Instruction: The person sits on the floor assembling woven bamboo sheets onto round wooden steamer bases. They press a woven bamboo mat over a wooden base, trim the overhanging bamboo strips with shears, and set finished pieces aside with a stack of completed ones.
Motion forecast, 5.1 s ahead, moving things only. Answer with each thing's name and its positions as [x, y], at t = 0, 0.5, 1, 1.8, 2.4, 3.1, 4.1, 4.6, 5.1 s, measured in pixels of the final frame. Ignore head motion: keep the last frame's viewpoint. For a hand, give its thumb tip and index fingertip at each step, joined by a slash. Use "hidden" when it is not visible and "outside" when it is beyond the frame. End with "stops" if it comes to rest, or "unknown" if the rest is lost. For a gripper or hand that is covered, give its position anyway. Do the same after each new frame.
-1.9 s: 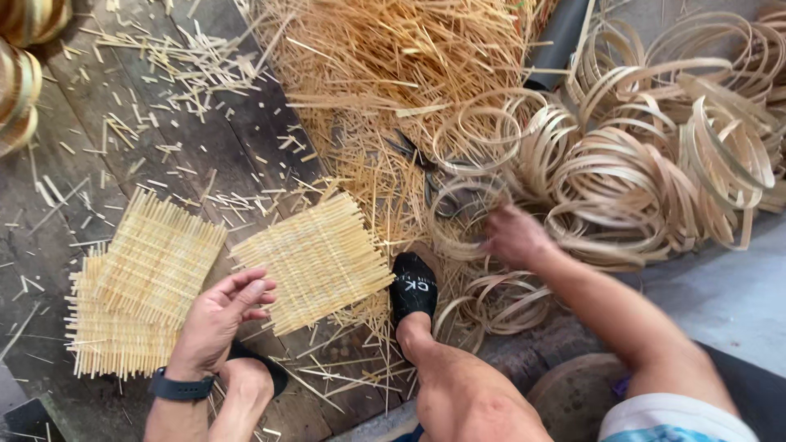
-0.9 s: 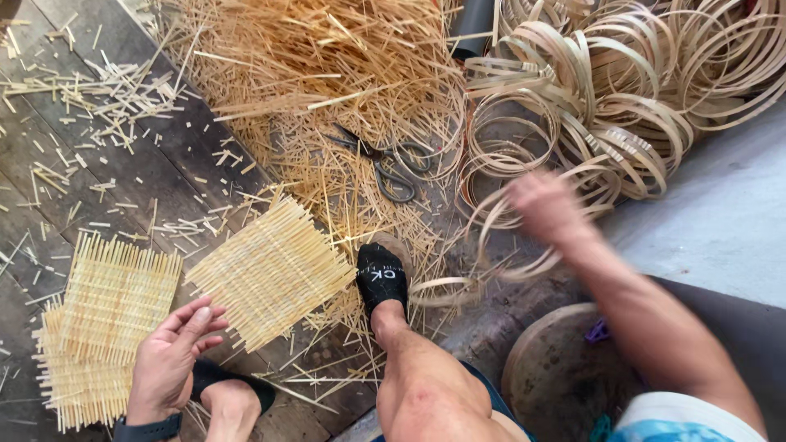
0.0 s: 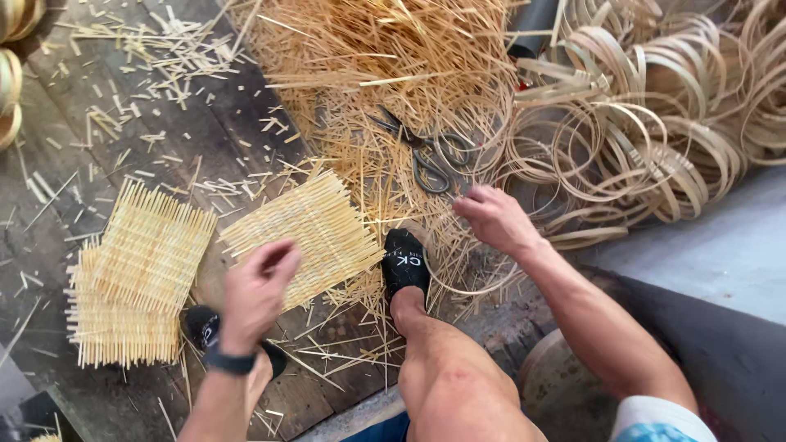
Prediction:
thin bamboo hoop: [474, 252] [401, 270] [329, 223] [317, 236] [315, 233] [324, 233] [325, 229] [323, 237] [330, 234]
left hand: [299, 255]/[296, 241] [302, 172]/[336, 229] [234, 205]/[262, 206] [241, 210]/[265, 226] [243, 220]/[264, 230] [287, 246]/[280, 243] [285, 240]/[281, 238] [290, 222]/[288, 219] [304, 208]/[303, 201]
right hand: [460, 220]/[451, 213] [356, 227]/[331, 223] [352, 143]/[349, 175] [327, 160]/[341, 194] [330, 174]/[337, 194] [356, 208]/[356, 197] [357, 208]/[360, 196] [332, 258]/[317, 206] [332, 295]/[304, 252]

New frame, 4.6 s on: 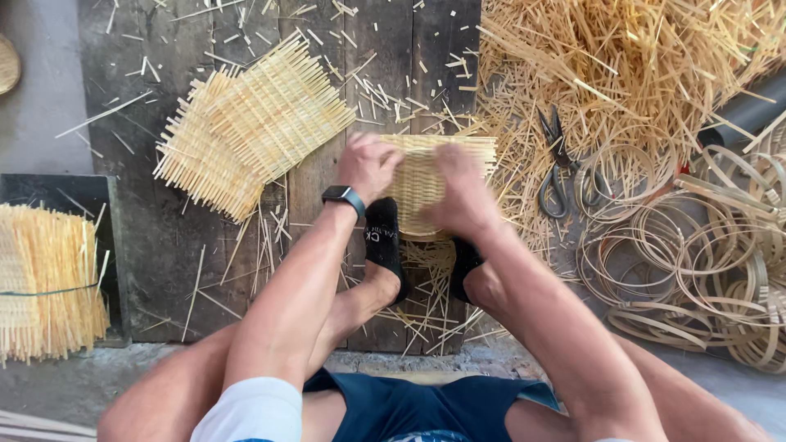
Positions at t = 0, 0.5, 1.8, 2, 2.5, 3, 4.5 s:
woven bamboo mat: [424, 184] [441, 170] [424, 196] [435, 189] [458, 167] [441, 178] [445, 181]
thin bamboo hoop: [421, 190] [432, 192] [405, 190] [408, 190] [435, 179] [431, 186] [433, 187]
round wooden mold with block handle: hidden hidden [405, 189] [408, 190] [436, 178] [431, 186] [434, 187]
large metal shears: [562, 162] [562, 162] [549, 164] [546, 169] [542, 204] [509, 195] [499, 191]
left hand: [399, 159]/[396, 155] [425, 155]/[426, 148] [391, 230]/[393, 221] [410, 213]/[385, 177] [448, 204]/[436, 146] [442, 212]/[420, 157] [443, 214]/[432, 151]
right hand: [422, 214]/[437, 160] [397, 246]/[399, 193] [534, 204]/[535, 195] [573, 190]/[586, 176] [535, 223]/[548, 216] [496, 209]/[520, 206] [508, 202]/[532, 189]

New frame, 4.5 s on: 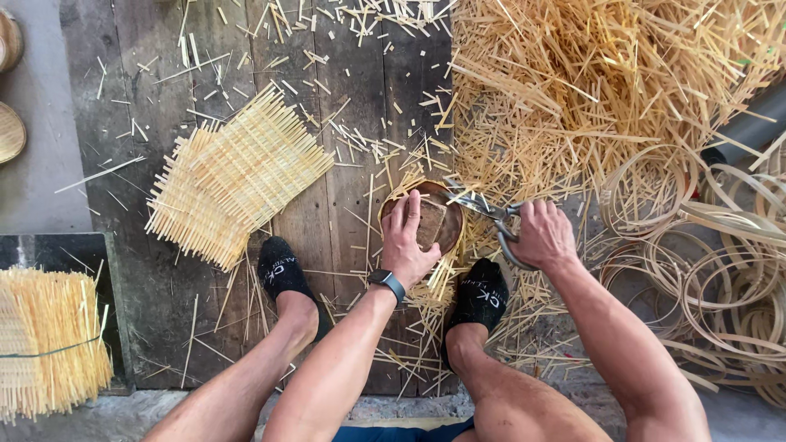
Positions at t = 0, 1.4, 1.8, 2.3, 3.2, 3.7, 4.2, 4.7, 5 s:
thin bamboo hoop: [421, 221] [422, 231] [419, 232] [416, 226] [417, 225] [419, 227] [416, 230] [415, 231] [427, 239]
round wooden mold with block handle: [422, 221] [423, 231] [419, 231] [416, 226] [416, 226] [418, 227] [415, 230] [414, 234] [423, 245]
large metal shears: [495, 215] [487, 220] [484, 222] [490, 217] [491, 218] [490, 217] [486, 207] [532, 185] [535, 187]
left hand: [434, 246]/[416, 187] [436, 257]/[423, 203] [423, 262]/[432, 205] [431, 252]/[409, 199] [438, 254]/[430, 205] [429, 261]/[442, 223] [414, 269]/[442, 235] [404, 193]/[397, 189] [426, 204]/[421, 198]
right hand: [503, 228]/[528, 213] [499, 226]/[515, 196] [502, 231]/[517, 213] [511, 229]/[521, 212] [497, 233]/[520, 210] [497, 232]/[519, 207] [491, 225]/[518, 207] [531, 216]/[561, 194] [455, 235]/[457, 233]

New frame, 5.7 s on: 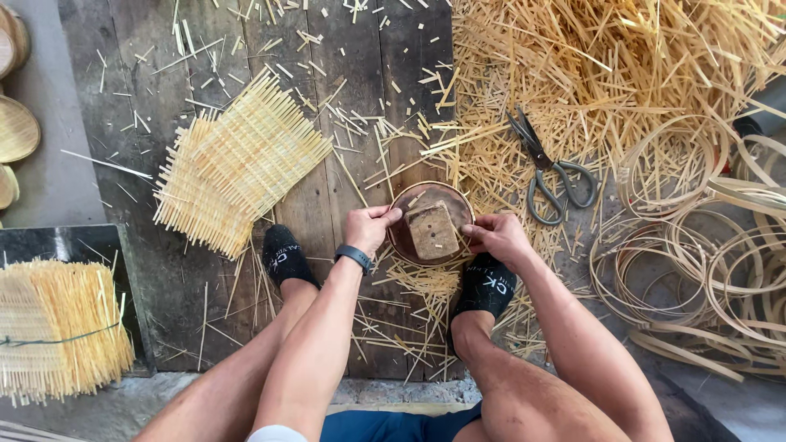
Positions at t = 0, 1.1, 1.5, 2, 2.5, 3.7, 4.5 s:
woven bamboo mat: hidden [430, 200] [393, 216] outside hidden hidden hidden
thin bamboo hoop: [431, 223] [430, 198] [393, 216] outside hidden hidden hidden
round wooden mold with block handle: [431, 226] [455, 226] [484, 216] [471, 218] [425, 204] hidden hidden
woven bamboo mat: [262, 145] [262, 145] [262, 145] [262, 145] [262, 145] [418, 211] [412, 212]
left hand: [399, 211]/[394, 206] [430, 210]/[423, 189] [370, 167]/[376, 193] [382, 132]/[398, 163] [358, 183]/[347, 167] [377, 213]/[371, 203] [357, 190]/[313, 164]
right hand: [464, 228]/[464, 229] [443, 221]/[452, 211] [501, 217]/[486, 219] [490, 222]/[473, 224] [454, 218]/[451, 224] [455, 209]/[456, 198] [639, 183]/[639, 176]

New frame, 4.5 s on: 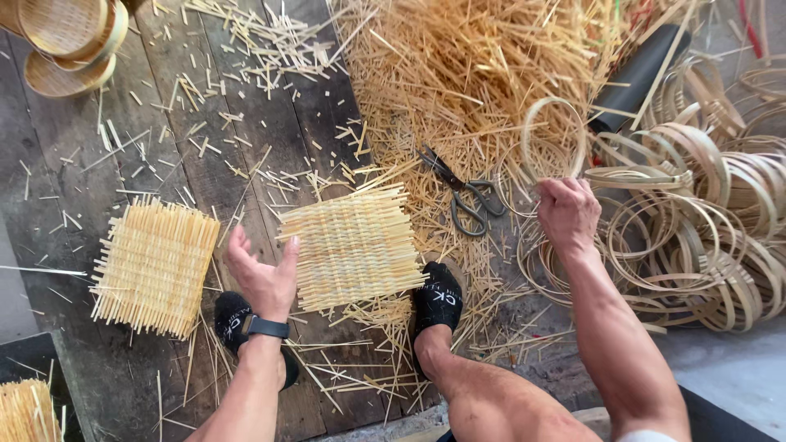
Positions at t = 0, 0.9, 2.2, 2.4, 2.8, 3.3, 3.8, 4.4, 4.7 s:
thin bamboo hoop: [554, 142] [429, 331] [357, 261] [359, 259] [365, 239] [361, 238] [367, 239] [369, 243] [370, 250]
left hand: [300, 244]/[253, 228] [320, 218]/[370, 280] [299, 219]/[304, 243] [302, 217]/[306, 242] [321, 229]/[317, 223] [323, 238]/[317, 235] [328, 240]/[321, 236] [327, 246]/[321, 243] [342, 219]/[339, 214]
right hand: [538, 187]/[536, 181] [391, 283]/[374, 278] [395, 196]/[407, 230] [397, 197]/[409, 232] [399, 217]/[403, 212] [397, 220]/[401, 213] [401, 223]/[405, 216] [403, 227]/[409, 219] [362, 289]/[350, 235]

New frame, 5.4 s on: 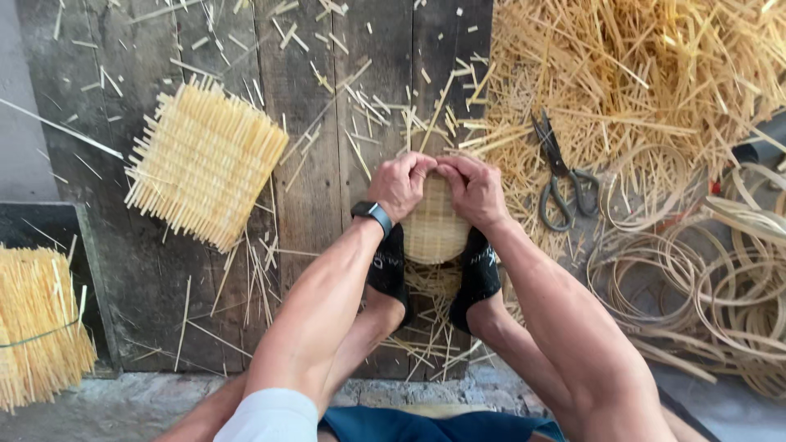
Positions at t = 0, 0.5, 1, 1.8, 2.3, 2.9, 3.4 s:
large metal shears: [560, 172] [560, 172] [560, 172] [560, 172] [548, 165] [549, 211] [492, 231]
thin bamboo hoop: [432, 214] [426, 209] [426, 210] [428, 202] [421, 200] [430, 205] [429, 197]
left hand: [431, 160]/[429, 161] [426, 153]/[423, 154] [426, 155]/[415, 150] [410, 166]/[386, 144] [402, 228]/[412, 223] [446, 235]/[441, 175] [444, 218]/[427, 167]
right hand: [442, 171]/[440, 162] [446, 156]/[448, 158] [441, 144]/[451, 151] [471, 122]/[478, 121] [544, 207]/[553, 200] [524, 238]/[538, 237] [477, 246]/[486, 265]

